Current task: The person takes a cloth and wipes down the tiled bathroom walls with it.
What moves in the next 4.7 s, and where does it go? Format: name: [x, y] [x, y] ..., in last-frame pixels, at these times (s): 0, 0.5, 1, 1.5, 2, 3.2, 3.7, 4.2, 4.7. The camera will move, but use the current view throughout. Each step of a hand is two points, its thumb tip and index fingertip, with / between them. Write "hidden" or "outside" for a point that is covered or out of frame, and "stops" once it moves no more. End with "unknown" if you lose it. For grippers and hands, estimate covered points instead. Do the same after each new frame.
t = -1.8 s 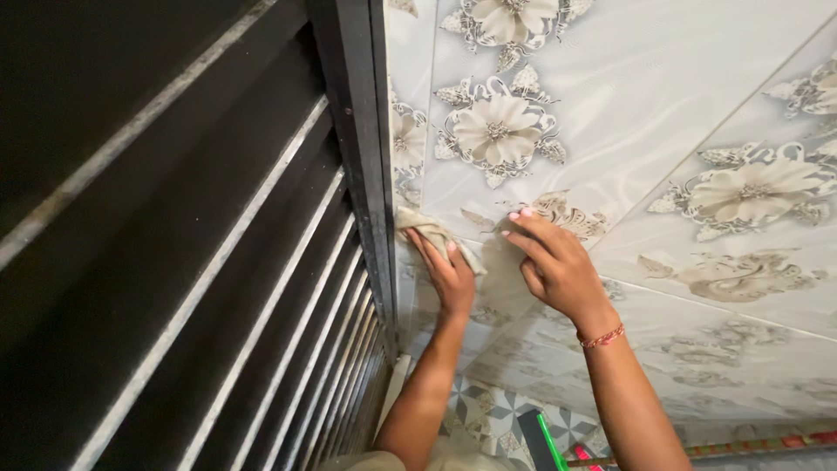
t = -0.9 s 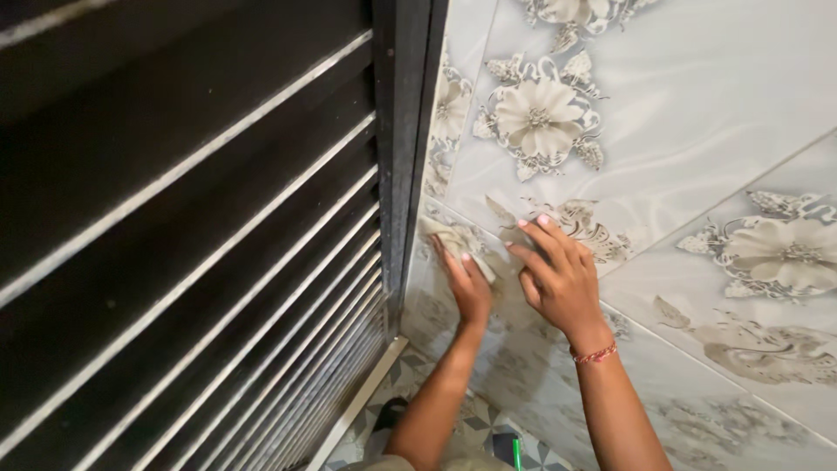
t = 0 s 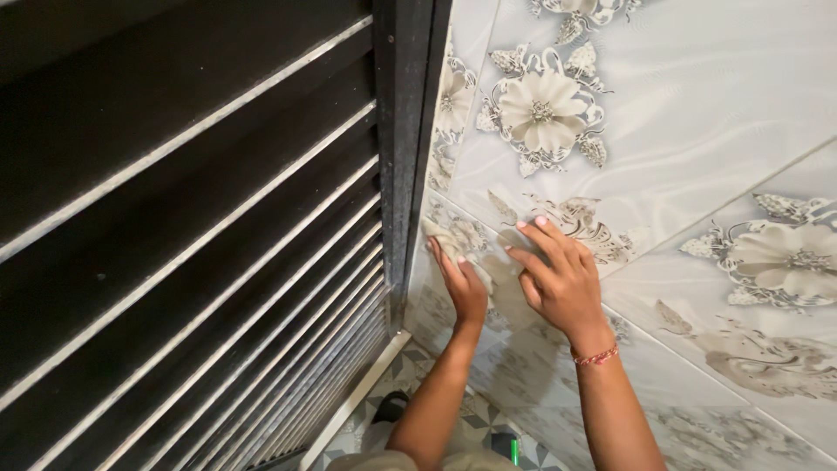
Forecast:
beige cleaning cloth: [452, 247] [459, 212] [426, 243] [440, 219] [420, 235] [422, 246] [410, 257] [410, 280] [438, 285]
left hand: [462, 259]/[436, 239] [473, 236]/[450, 212] [443, 260]/[420, 242] [454, 243]/[434, 221] [433, 256]/[413, 234] [431, 258]/[410, 244] [422, 270]/[404, 252] [421, 274]/[401, 267] [445, 290]/[433, 281]
right hand: [528, 267]/[512, 251] [529, 272]/[514, 260] [555, 291]/[541, 281] [537, 282]/[525, 273] [535, 282]/[522, 275] [533, 282]/[521, 276] [532, 281]/[523, 273] [532, 279]/[522, 275] [540, 287]/[528, 281]

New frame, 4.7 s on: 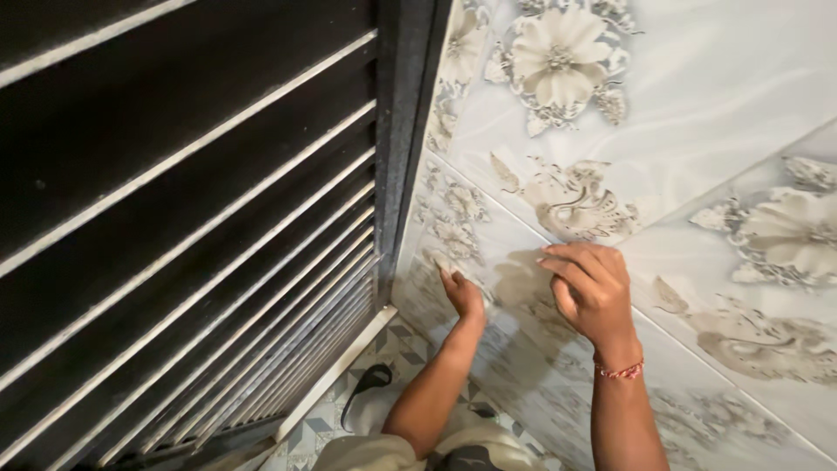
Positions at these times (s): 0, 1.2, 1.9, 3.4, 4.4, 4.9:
beige cleaning cloth: [447, 267] [542, 246] [602, 153] [537, 262] [454, 277] [466, 289]
left hand: [455, 272]/[442, 263] [544, 267]/[579, 259] [590, 185]/[610, 151] [535, 271]/[549, 254] [467, 275]/[446, 273] [478, 286]/[468, 284]
right hand: [559, 273]/[547, 266] [641, 282]/[625, 270] [634, 278]/[621, 267] [631, 283]/[617, 274] stops

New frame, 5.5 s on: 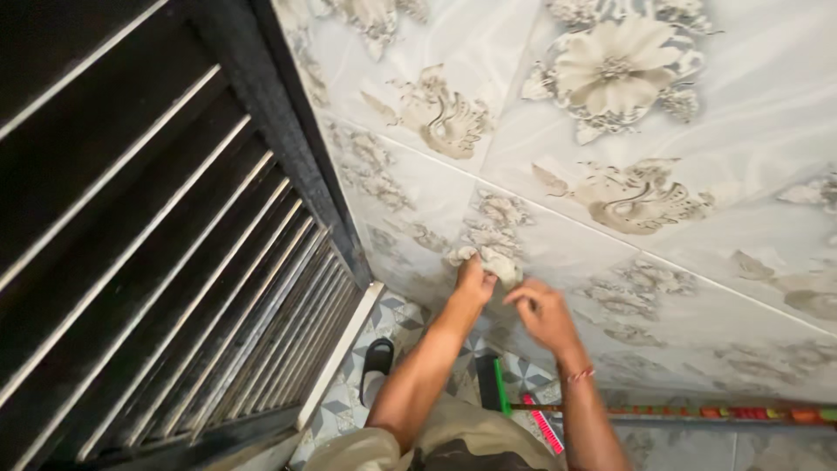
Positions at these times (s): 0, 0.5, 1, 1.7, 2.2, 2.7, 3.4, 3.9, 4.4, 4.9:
beige cleaning cloth: [485, 262] [469, 253] [472, 252] [478, 294] [485, 288] [479, 269] [461, 265] [473, 301] [449, 298] [468, 287]
left hand: [475, 249]/[486, 248] [467, 254]/[474, 261] [420, 177]/[432, 169] [401, 117]/[407, 115] [417, 133]/[422, 131] [418, 134]/[424, 134] [441, 241]/[444, 238] [444, 287]/[452, 286] [441, 274]/[449, 284] [459, 254]/[470, 254]
right hand: [521, 302]/[508, 302] [479, 270]/[472, 262] [464, 238]/[471, 237] [487, 291]/[485, 289] [490, 273]/[481, 273] [479, 277]/[480, 279] [489, 292]/[480, 271] [491, 314]/[478, 292] [474, 321]/[442, 320] [504, 331]/[492, 326]

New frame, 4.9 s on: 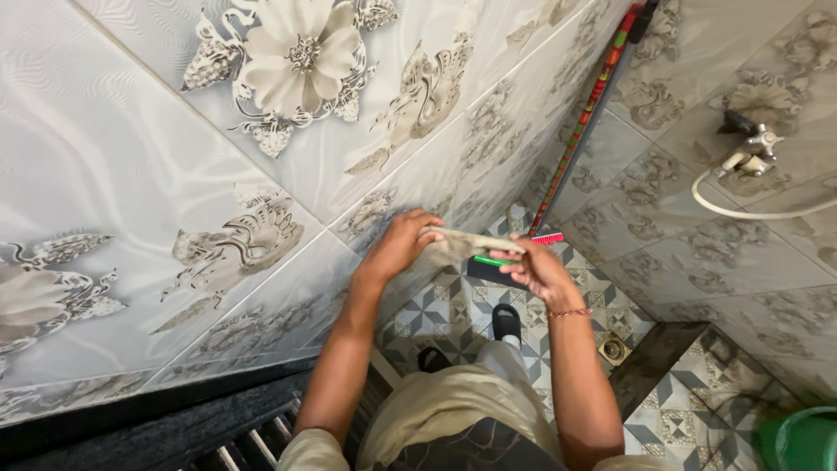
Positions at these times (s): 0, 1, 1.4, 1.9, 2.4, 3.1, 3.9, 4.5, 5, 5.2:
beige cleaning cloth: [464, 245] [485, 241] [513, 243] [486, 242] [497, 226] [442, 182] [463, 176] [439, 223] [443, 182] [451, 188]
left hand: [438, 236]/[442, 225] [448, 235]/[452, 223] [441, 229]/[442, 233] [421, 246]/[430, 245] [442, 250]/[443, 238] [343, 223]/[348, 225] [304, 211]/[300, 210] [338, 180]/[333, 181] [332, 183]/[329, 183] [331, 181]/[328, 183]
right hand: [516, 234]/[501, 242] [559, 232]/[551, 245] [589, 275]/[512, 231] [524, 242]/[501, 225] [502, 241]/[503, 225] [430, 189]/[445, 184] [453, 169]/[464, 168] [426, 219]/[416, 236] [432, 181]/[432, 182] [436, 184]/[419, 207]

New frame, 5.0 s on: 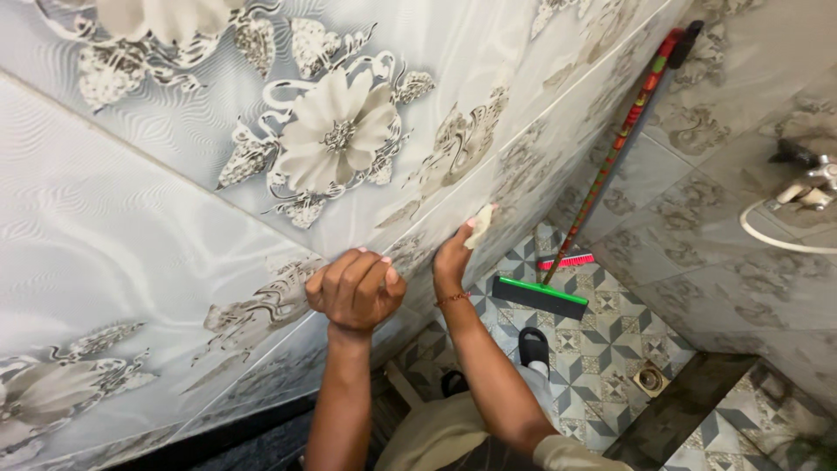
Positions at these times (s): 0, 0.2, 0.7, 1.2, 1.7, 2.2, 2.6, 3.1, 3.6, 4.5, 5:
beige cleaning cloth: [481, 225] [488, 228] [494, 238] [459, 230] [502, 184] [472, 204] [444, 220] [473, 172] [508, 159] [479, 141] [448, 182]
left hand: [389, 263]/[385, 262] [388, 262]/[384, 263] [390, 262]/[385, 264] [379, 257]/[374, 258] [377, 261]/[372, 263] [373, 263]/[368, 265] stops
right hand: [471, 225]/[469, 222] [472, 225]/[452, 245] [483, 234]/[461, 241] [437, 235]/[463, 212] [481, 187]/[505, 169] [450, 203]/[481, 178] [416, 233]/[443, 195] [441, 187]/[482, 150] [477, 161]/[516, 133] [436, 168]/[527, 115] [424, 193]/[432, 163]

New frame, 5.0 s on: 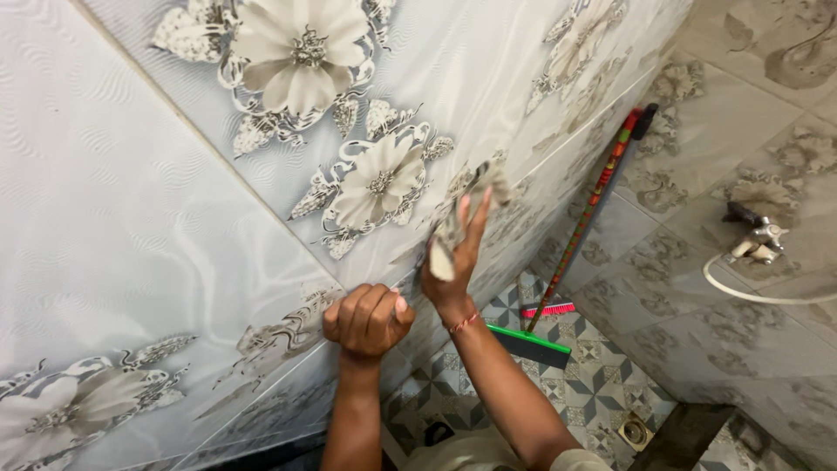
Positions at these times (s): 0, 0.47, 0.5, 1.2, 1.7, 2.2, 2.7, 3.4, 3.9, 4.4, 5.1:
beige cleaning cloth: [463, 220] [527, 168] [524, 170] [524, 159] [491, 178] [434, 223] [473, 144] [514, 73] [442, 166] [506, 84] outside
left hand: [396, 292]/[392, 296] [401, 293]/[396, 296] [401, 293]/[396, 295] [402, 296]/[397, 296] [393, 294]/[389, 295] [392, 295]/[386, 295] [392, 292]/[389, 293] [366, 282]/[358, 279] [381, 193]/[368, 185] [413, 193]/[408, 186] [411, 188]/[411, 182]
right hand: [441, 229]/[450, 203] [508, 164]/[529, 128] [503, 167]/[518, 130] [498, 165]/[534, 126] [459, 183]/[469, 151] [415, 228]/[430, 193] [432, 169]/[429, 135] [460, 98]/[474, 44] [399, 185]/[430, 138] [454, 135]/[483, 68] [504, 25]/outside

